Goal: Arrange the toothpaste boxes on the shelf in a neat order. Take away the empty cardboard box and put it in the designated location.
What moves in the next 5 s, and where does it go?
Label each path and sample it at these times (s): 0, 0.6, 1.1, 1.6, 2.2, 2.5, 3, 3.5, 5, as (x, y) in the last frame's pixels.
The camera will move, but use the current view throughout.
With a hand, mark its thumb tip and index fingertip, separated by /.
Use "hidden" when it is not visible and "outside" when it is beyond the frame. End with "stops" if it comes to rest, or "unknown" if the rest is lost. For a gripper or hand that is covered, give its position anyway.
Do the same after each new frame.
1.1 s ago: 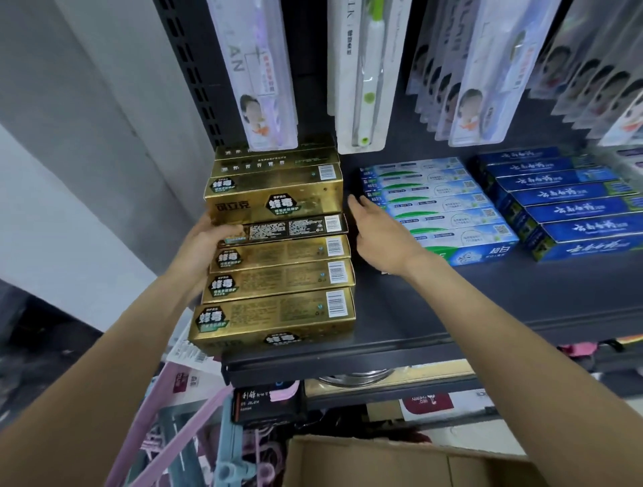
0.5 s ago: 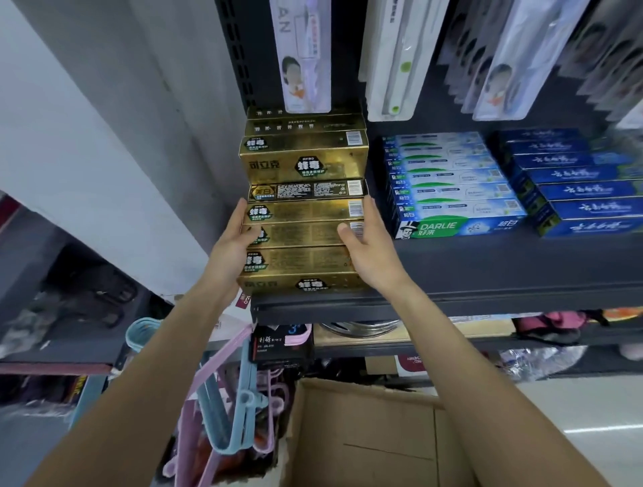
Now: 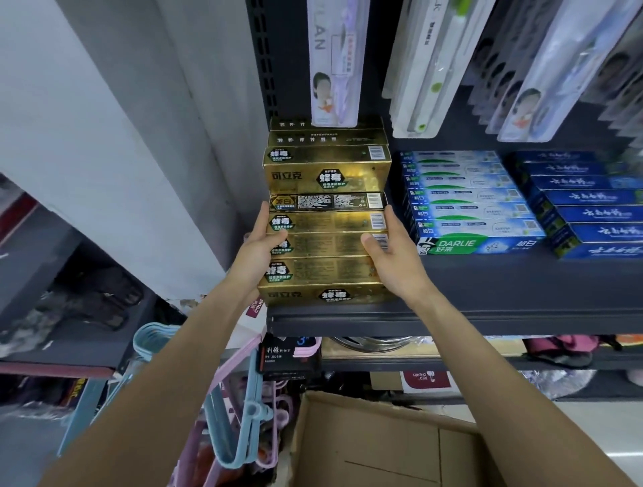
empty brown cardboard box: (392, 450) (392, 450) (392, 450) (392, 450) (392, 450) (392, 450) (392, 450) outside outside
left hand: (286, 227)/(268, 198) (299, 194)/(276, 158) (304, 198)/(291, 164) (306, 197)/(293, 164) (295, 218)/(263, 193) (310, 262)/(289, 224) (294, 268)/(267, 251) outside outside
right hand: (362, 233)/(379, 201) (357, 195)/(379, 160) (359, 191)/(384, 158) (361, 190)/(385, 159) (356, 253)/(388, 207) (345, 294)/(376, 226) (377, 325)/(391, 269) outside outside

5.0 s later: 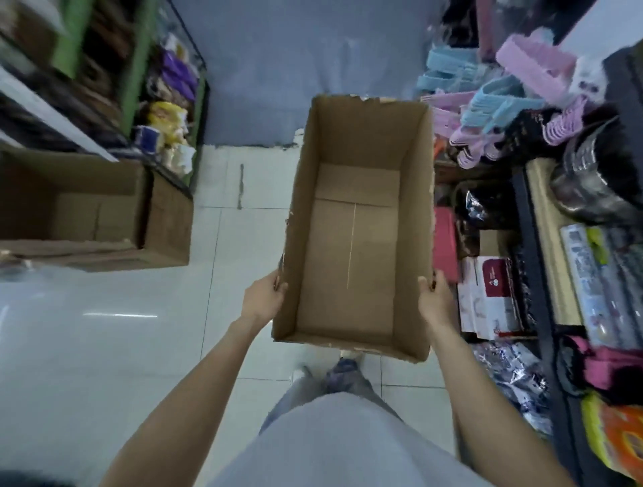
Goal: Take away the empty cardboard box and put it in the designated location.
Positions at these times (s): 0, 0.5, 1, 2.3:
empty brown cardboard box: (357, 231) (210, 311) (54, 242) (82, 191)
left hand: (283, 281)/(284, 278) (79, 447)/(91, 442) outside outside
right hand: (421, 276)/(430, 266) (228, 334)/(224, 311) (72, 296)/(102, 290) (92, 176)/(113, 168)

